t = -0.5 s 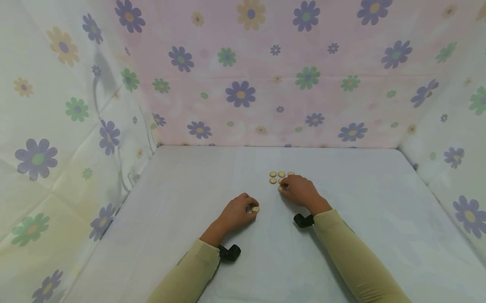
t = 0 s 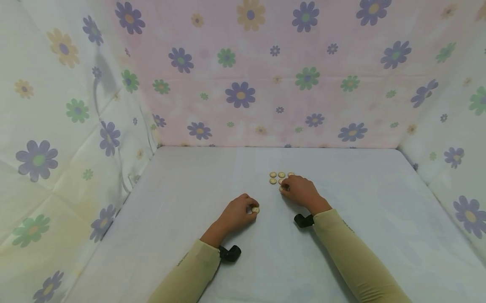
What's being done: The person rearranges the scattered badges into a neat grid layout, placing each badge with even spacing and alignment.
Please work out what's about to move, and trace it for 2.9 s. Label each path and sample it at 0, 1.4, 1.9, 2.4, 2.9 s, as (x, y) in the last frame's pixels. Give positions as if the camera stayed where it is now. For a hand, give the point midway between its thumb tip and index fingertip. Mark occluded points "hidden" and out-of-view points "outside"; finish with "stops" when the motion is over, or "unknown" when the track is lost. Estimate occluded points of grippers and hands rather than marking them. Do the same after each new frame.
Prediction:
small round yellow badge: (256, 210) (263, 196) (268, 192) (272, 190) (273, 188)
left hand: (252, 211) (260, 197) (265, 192) (268, 190) (270, 188)

